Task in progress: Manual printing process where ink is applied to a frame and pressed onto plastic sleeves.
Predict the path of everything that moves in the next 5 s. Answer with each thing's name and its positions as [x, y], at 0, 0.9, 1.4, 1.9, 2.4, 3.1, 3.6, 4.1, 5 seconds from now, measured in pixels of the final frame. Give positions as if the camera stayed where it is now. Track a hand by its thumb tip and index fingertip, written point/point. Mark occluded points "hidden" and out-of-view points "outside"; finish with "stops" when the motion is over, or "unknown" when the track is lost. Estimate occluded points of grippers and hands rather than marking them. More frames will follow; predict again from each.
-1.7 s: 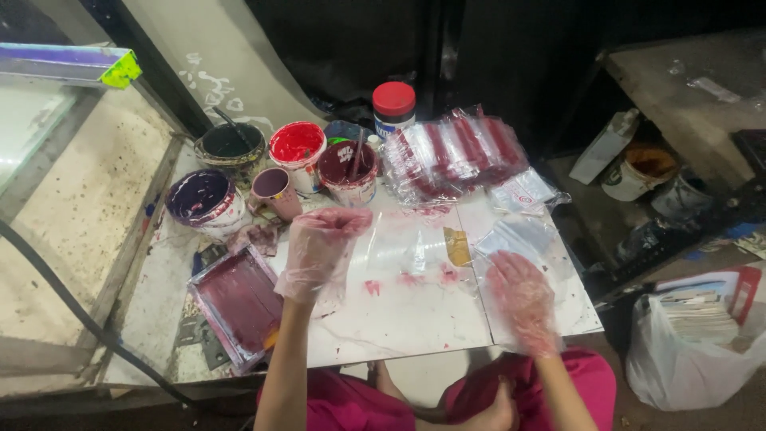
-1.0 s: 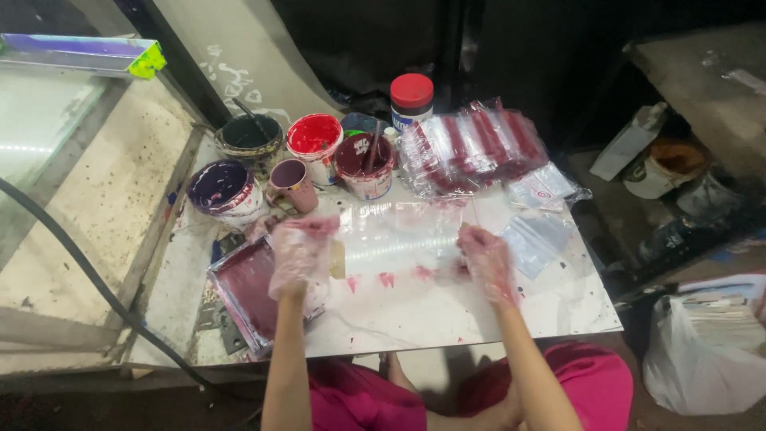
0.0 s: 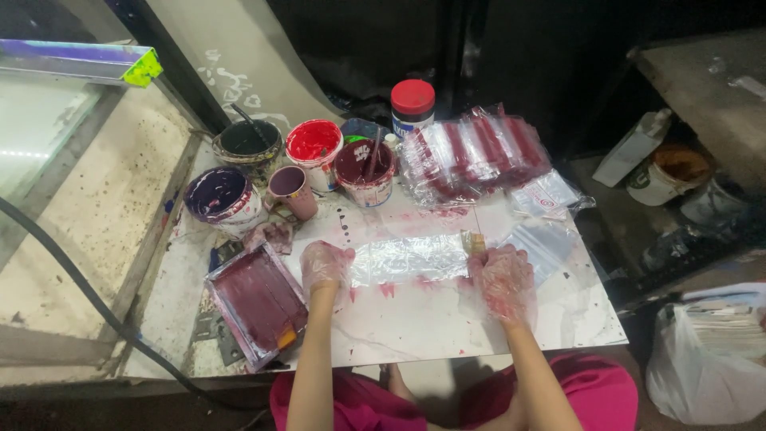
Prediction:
screen printing frame with maroon ink: [256, 304] [259, 300] [263, 300] [353, 279] [358, 263] stops
small orange squeegee: [286, 339] [286, 339] [289, 334] [356, 329] [361, 303] [361, 303] [361, 303] [357, 302] [364, 269]
left hand: [350, 251]/[337, 256] [235, 321]/[242, 348] [243, 321]/[249, 346] [325, 297]/[329, 308] [330, 268]/[325, 286] [332, 270]/[327, 282] [332, 266]/[327, 287] [330, 316]/[321, 265] [334, 304]/[321, 261]
right hand: [478, 250]/[485, 249] [536, 378]/[507, 314] [467, 320]/[464, 307] [442, 309]/[432, 303] [447, 302]/[439, 297] [445, 306]/[437, 301] [440, 305]/[432, 301] [347, 325]/[349, 304] [359, 279]/[366, 277]

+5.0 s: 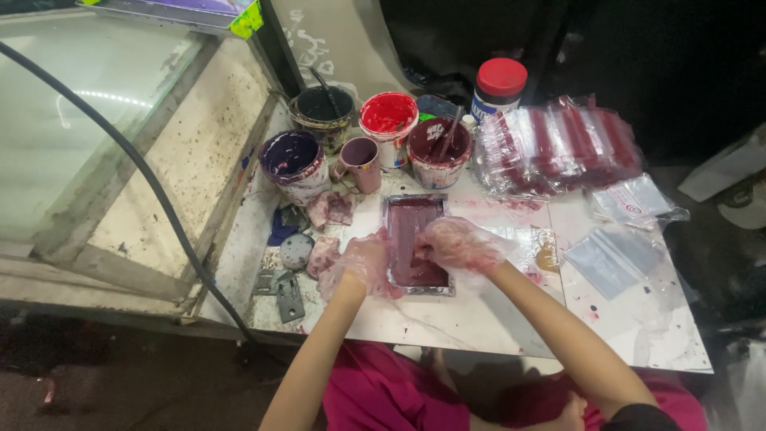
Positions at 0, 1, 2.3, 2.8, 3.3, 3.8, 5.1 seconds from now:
small orange squeegee: [421, 253] [427, 266] [415, 220] [421, 227] [423, 216] [417, 252] [427, 265]
left hand: [394, 283]/[383, 239] [388, 294]/[378, 232] [383, 283]/[374, 239] [385, 289]/[379, 240] [390, 283]/[381, 232] [391, 302]/[378, 236] [384, 293]/[379, 239]
right hand: [420, 263]/[426, 262] [440, 269]/[435, 271] [414, 226]/[417, 226] [414, 232]/[425, 227] [418, 218]/[420, 222] [418, 241]/[425, 247] [431, 264]/[431, 267]

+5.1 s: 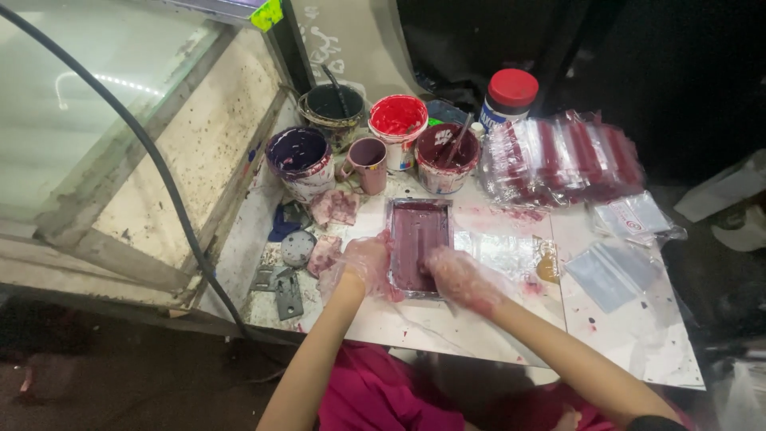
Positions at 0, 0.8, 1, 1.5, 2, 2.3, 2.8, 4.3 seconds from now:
small orange squeegee: [429, 267] [421, 230] [418, 280] [418, 223] [418, 239] [421, 214] [420, 281] [420, 285]
left hand: [388, 293]/[385, 238] [397, 242]/[396, 235] [393, 265]/[391, 237] [396, 249]/[391, 243] [411, 287]/[390, 246] [395, 233]/[390, 244] [389, 280]/[389, 242] [392, 291]/[386, 235]
right hand: [434, 267]/[433, 269] [421, 237]/[421, 235] [428, 279]/[426, 280] [414, 225]/[417, 227] [423, 240]/[419, 246] [417, 215]/[419, 219] [421, 279]/[422, 289] [424, 280]/[425, 282]

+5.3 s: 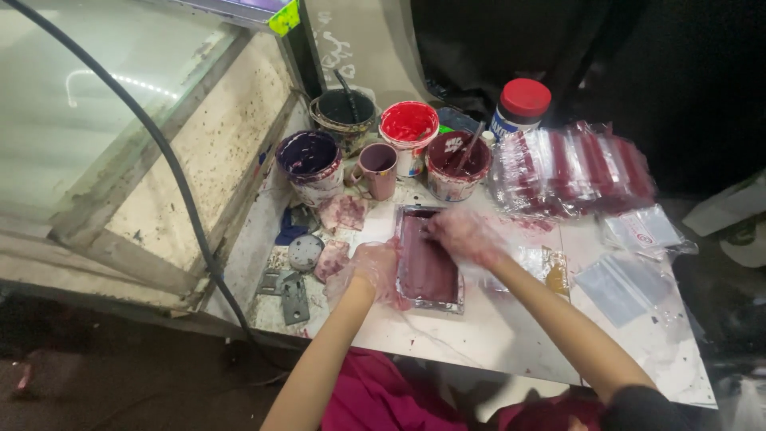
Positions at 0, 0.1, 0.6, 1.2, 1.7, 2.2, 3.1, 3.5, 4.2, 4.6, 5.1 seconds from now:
small orange squeegee: [429, 230] [433, 223] [429, 280] [446, 276] [440, 290] [428, 292] [426, 275] [429, 226] [426, 253] [432, 275] [428, 226]
left hand: [409, 271]/[396, 241] [412, 270]/[395, 247] [405, 272]/[397, 247] [410, 268]/[395, 256] [400, 281]/[394, 254] [392, 292]/[387, 252] [404, 284]/[393, 251] [398, 283]/[397, 243] [397, 256]/[395, 258] [406, 294]/[393, 244] [395, 264]/[389, 257]
right hand: [432, 236]/[434, 239] [429, 223]/[432, 227] [427, 269]/[432, 276] [449, 283]/[454, 289] [440, 290]/[443, 300] [422, 289]/[430, 296] [432, 280]/[433, 283] [428, 232]/[438, 238] [432, 248]/[433, 253] [438, 265]/[436, 277] [423, 228]/[429, 232]

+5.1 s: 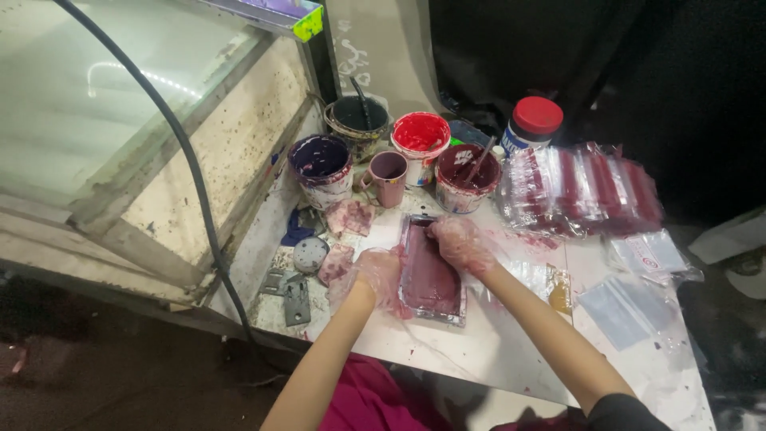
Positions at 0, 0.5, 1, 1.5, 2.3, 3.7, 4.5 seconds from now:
small orange squeegee: [432, 232] [434, 279] [436, 287] [435, 229] [436, 257] [437, 225] [431, 232]
left hand: [399, 269]/[392, 261] [405, 289]/[395, 259] [400, 288]/[396, 257] [404, 261]/[396, 258] [404, 258]/[394, 261] [400, 293]/[396, 253] [396, 280]/[391, 264]
right hand: [427, 235]/[433, 239] [433, 277]/[430, 280] [440, 285]/[441, 293] [432, 245]/[434, 242] [439, 265]/[439, 267] [442, 224]/[440, 233] [426, 231]/[431, 239]

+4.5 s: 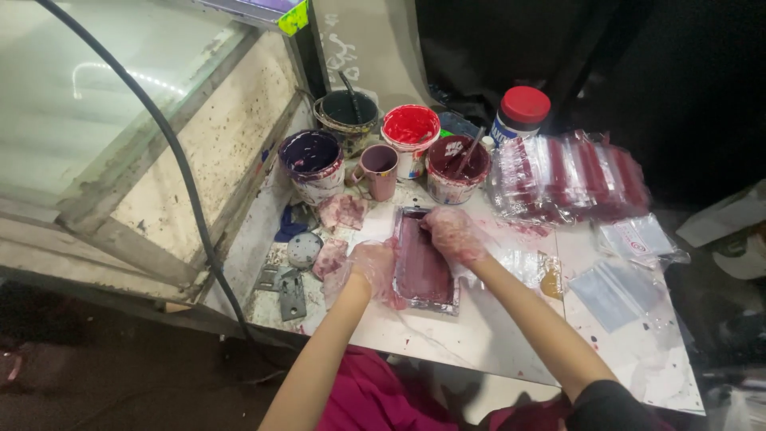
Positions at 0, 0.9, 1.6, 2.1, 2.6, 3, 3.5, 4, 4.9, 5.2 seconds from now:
screen printing frame with maroon ink: [426, 260] [428, 256] [424, 253] [429, 256] [425, 261] [425, 261] [424, 257] [418, 252] [455, 267] [460, 264]
small orange squeegee: [426, 225] [432, 246] [423, 235] [415, 296] [414, 299] [414, 299] [414, 299] [402, 292] [444, 311] [448, 306]
left hand: [392, 273]/[388, 257] [407, 260]/[393, 244] [395, 243]/[387, 250] [402, 303]/[397, 238] [392, 253]/[397, 260] [396, 268]/[383, 270] [393, 265]/[383, 265] [389, 263]/[378, 261] [428, 264]/[418, 266] [438, 260]/[425, 259]
right hand: [421, 225]/[427, 232] [433, 245]/[437, 260] [425, 253]/[423, 252] [417, 303]/[427, 303] [555, 274]/[513, 256] [550, 271]/[510, 255] [548, 269]/[511, 252] [544, 268]/[508, 252] [566, 275]/[531, 250] [559, 273]/[524, 250]

